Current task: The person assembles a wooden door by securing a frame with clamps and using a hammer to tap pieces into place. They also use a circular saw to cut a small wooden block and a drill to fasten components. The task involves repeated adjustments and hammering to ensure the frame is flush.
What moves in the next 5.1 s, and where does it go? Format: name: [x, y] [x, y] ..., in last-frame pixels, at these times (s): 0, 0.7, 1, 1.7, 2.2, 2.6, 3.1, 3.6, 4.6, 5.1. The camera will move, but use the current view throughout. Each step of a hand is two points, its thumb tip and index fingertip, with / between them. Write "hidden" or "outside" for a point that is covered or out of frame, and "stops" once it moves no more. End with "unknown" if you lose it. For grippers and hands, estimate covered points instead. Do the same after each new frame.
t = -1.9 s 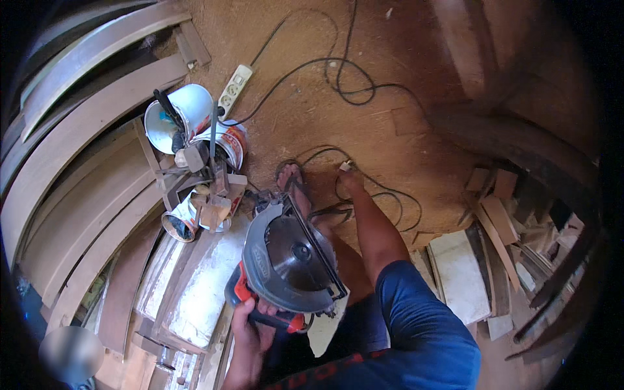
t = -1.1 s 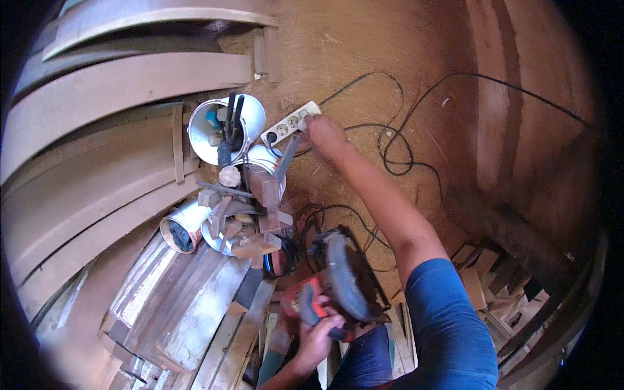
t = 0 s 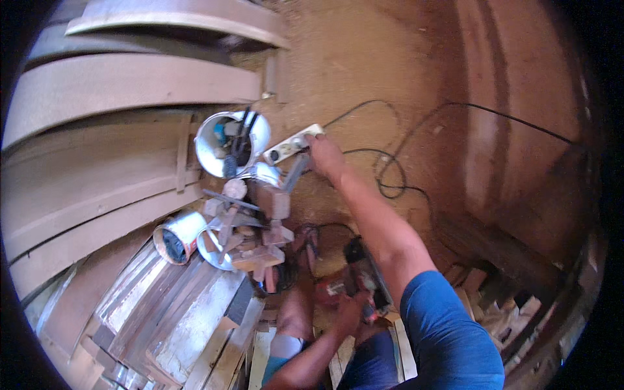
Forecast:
red circular saw: [357, 285] [419, 377] [440, 387] outside outside outside outside outside outside outside
long thin wooden stick: hidden hidden hidden [565, 315] [520, 387] outside outside outside [487, 389] outside
left hand: [367, 291]/[365, 290] [428, 389]/[423, 371] outside/[436, 389] [571, 292]/[574, 283] unknown
right hand: [309, 149]/[310, 143] outside/[417, 376] outside/[437, 374] outside outside outside outside unknown

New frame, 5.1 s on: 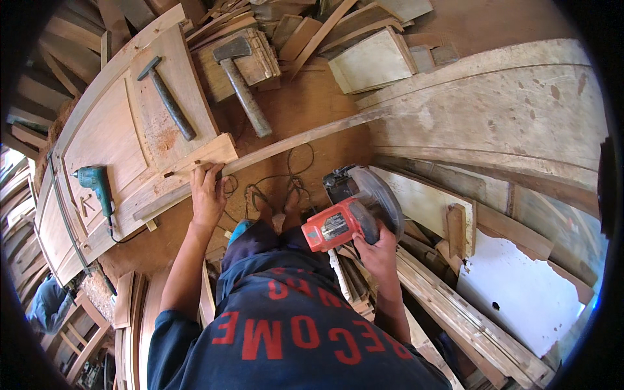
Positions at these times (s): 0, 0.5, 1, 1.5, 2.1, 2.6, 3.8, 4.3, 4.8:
red circular saw: [353, 212] [353, 222] [347, 219] [332, 207] [289, 183] [279, 172] [349, 152] [340, 136] [337, 138]
long thin wooden stick: [258, 156] [257, 150] [259, 150] [255, 152] [246, 159] [246, 158] hidden hidden hidden
left hand: [223, 179]/[220, 165] [218, 181]/[213, 167] [218, 179]/[214, 168] [221, 178]/[217, 166] [222, 180]/[219, 167] [222, 179]/[220, 169] [214, 185]/[201, 171] [219, 159]/[213, 146] [212, 172]/[209, 160]
right hand: [357, 233]/[362, 223] [354, 242]/[361, 230] [346, 243]/[353, 234] [337, 241]/[345, 232] [301, 210]/[310, 203] [286, 193]/[298, 185] [330, 163]/[334, 157] [319, 148]/[320, 144] [308, 165]/[309, 160]

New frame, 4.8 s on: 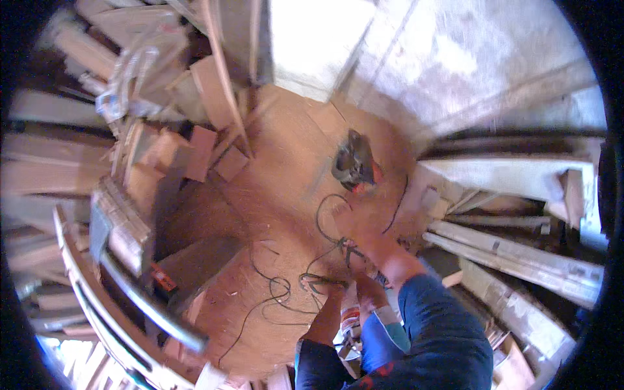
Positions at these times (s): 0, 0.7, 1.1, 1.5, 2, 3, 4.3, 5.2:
teal electric drill: [136, 376] [136, 376] [136, 376] [136, 376] [136, 376] [136, 376] outside outside
left hand: [201, 376]/[185, 371] outside outside outside outside outside outside outside
right hand: [346, 219]/[343, 212] outside outside outside outside outside outside outside

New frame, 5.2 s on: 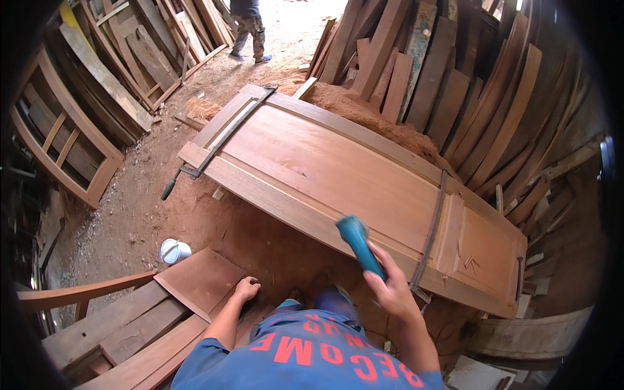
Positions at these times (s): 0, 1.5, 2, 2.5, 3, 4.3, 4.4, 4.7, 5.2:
teal electric drill: [359, 244] [316, 169] stops
wooden-handled hatchet: hidden hidden hidden hidden hidden [528, 288] [530, 286] [493, 280] [390, 241]
left hand: [259, 285]/[256, 281] [287, 260]/[285, 263] [375, 271]/[393, 251] [373, 279]/[390, 260] [360, 327]/[358, 324] [380, 371]/[372, 365] [378, 367]/[371, 361] [327, 351]/[322, 346] [259, 346]/[255, 340]
right hand: [369, 272]/[374, 241] [323, 331]/[322, 333] [347, 365]/[343, 363] [377, 354]/[374, 354] [498, 320]/[499, 318] [534, 282]/[528, 282] [534, 280]/[529, 280] [497, 270]/[494, 272] [394, 230]/[385, 237]

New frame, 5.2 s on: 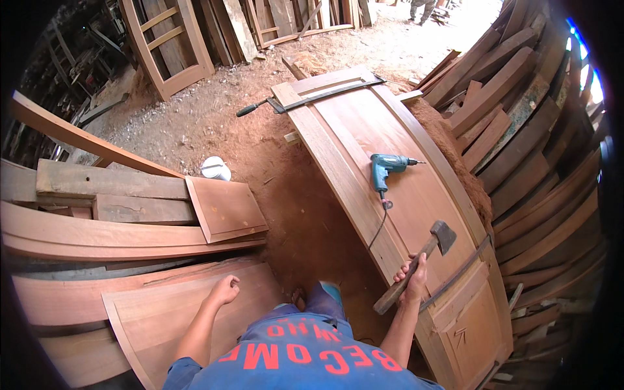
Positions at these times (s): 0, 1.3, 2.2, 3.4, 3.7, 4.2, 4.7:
wooden-handled hatchet: [417, 263] [321, 77] [316, 68] [357, 72] [348, 72] [336, 66] [342, 71]
left hand: [239, 289]/[238, 282] [256, 128]/[256, 130] [255, 135]/[257, 139] [256, 131]/[257, 133] [257, 131]/[259, 135] [257, 132]/[257, 131] [256, 126]/[259, 131]
right hand: [427, 255]/[415, 257] [316, 77]/[324, 80] [308, 69]/[316, 72] [353, 74]/[358, 76] [348, 73]/[353, 75] [333, 68]/[340, 69] [341, 72]/[347, 74]

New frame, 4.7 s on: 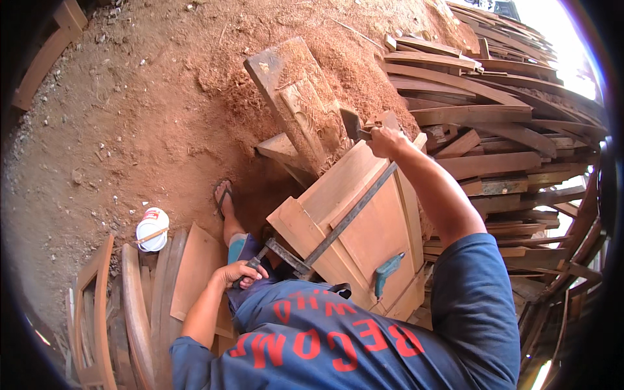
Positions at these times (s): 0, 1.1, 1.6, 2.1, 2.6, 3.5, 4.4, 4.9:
wooden-handled hatchet: [371, 135] [386, 133] [382, 122] [373, 134] [330, 158] [363, 238] [367, 225] [367, 225]
long metal bar clamp: [341, 224] [346, 224] [343, 224] [342, 227] [341, 227] [328, 199] [320, 196] [319, 203]
left hand: [257, 277]/[260, 277] [256, 273]/[252, 265] [260, 273]/[260, 269] [257, 269]/[254, 263] [256, 266]/[251, 260] [236, 261]/[233, 256] [239, 265]/[238, 260] [235, 267]/[234, 263]
right hand: [372, 146]/[376, 144] [379, 136]/[385, 134] [379, 130]/[385, 126] [373, 142]/[382, 142] [335, 171]/[344, 168] [364, 240]/[365, 243] [376, 169]/[391, 163] [367, 150]/[385, 149]

